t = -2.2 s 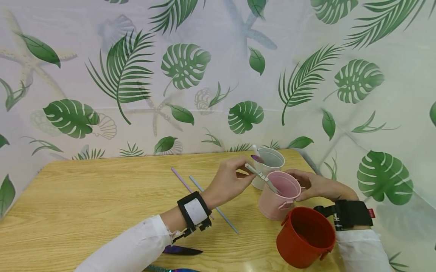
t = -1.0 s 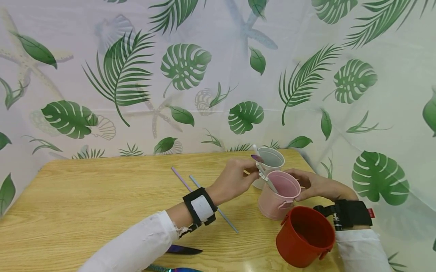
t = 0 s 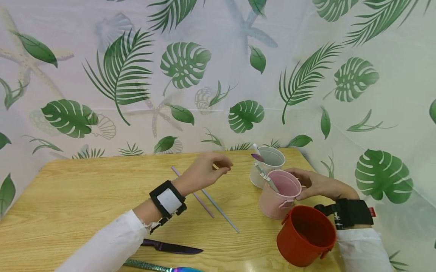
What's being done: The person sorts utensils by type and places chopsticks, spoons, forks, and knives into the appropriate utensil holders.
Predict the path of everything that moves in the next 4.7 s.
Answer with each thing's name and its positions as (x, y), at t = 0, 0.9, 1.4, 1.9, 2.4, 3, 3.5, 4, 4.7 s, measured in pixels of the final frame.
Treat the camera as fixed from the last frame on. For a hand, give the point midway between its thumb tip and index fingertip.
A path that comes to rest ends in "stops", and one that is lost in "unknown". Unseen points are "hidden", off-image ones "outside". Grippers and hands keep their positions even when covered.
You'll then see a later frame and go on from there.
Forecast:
light blue chopstick: (215, 205) (215, 205) (215, 205) (213, 202) (213, 196) (217, 170) (227, 156) (234, 148) (241, 149)
left hand: (236, 166) (216, 184) (218, 192) (217, 194) (218, 190) (221, 168) (229, 159) (234, 153) (248, 153)

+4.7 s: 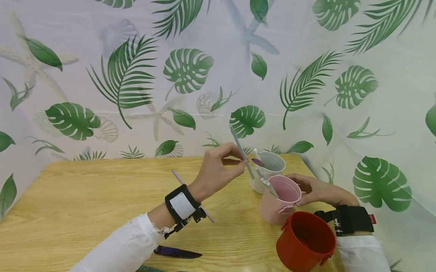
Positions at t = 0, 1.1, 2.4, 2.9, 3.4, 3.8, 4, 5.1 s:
light blue chopstick: (243, 153) (257, 171) (265, 176) stops
lilac chopstick: (183, 183) (183, 183) (183, 183) (183, 183) (183, 183) (194, 196) (195, 198) (208, 192)
left hand: (250, 158) (263, 168) (239, 172) (216, 175) (204, 188) (204, 191) (204, 192) (212, 186)

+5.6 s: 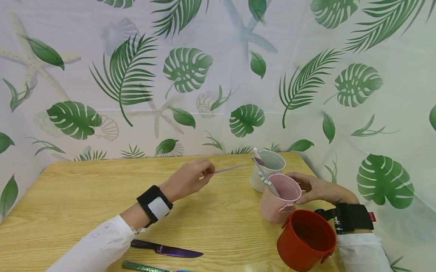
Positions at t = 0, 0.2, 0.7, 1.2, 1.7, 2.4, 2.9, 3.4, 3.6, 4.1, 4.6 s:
lilac chopstick: (218, 172) (219, 164) (223, 150) (231, 148) (245, 157) (262, 175) (267, 180) hidden hidden hidden hidden
left hand: (220, 172) (222, 166) (230, 153) (240, 148) (251, 156) (264, 172) (257, 174) (224, 189) (206, 195) (182, 194) (180, 194)
right hand: (289, 184) (289, 184) (289, 184) (290, 184) (290, 184) (290, 184) (289, 184) (292, 184) (300, 180) (326, 182) (331, 210)

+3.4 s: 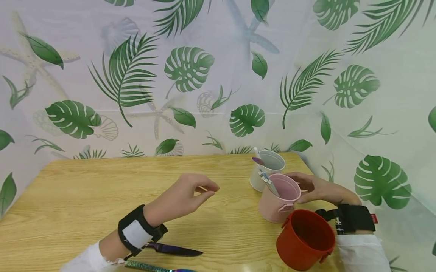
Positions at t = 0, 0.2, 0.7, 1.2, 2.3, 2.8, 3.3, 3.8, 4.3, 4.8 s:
left hand: (224, 188) (206, 194) (182, 193) (180, 193) (175, 196) (179, 221) (179, 239) (180, 243) (180, 237) (181, 233)
right hand: (291, 183) (299, 180) (325, 182) (328, 210) (313, 222) stops

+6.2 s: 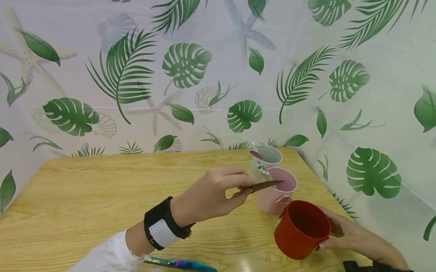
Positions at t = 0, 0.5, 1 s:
dark purple knife: (253, 188) (277, 192) (297, 203)
left hand: (256, 188) (282, 185) (295, 200)

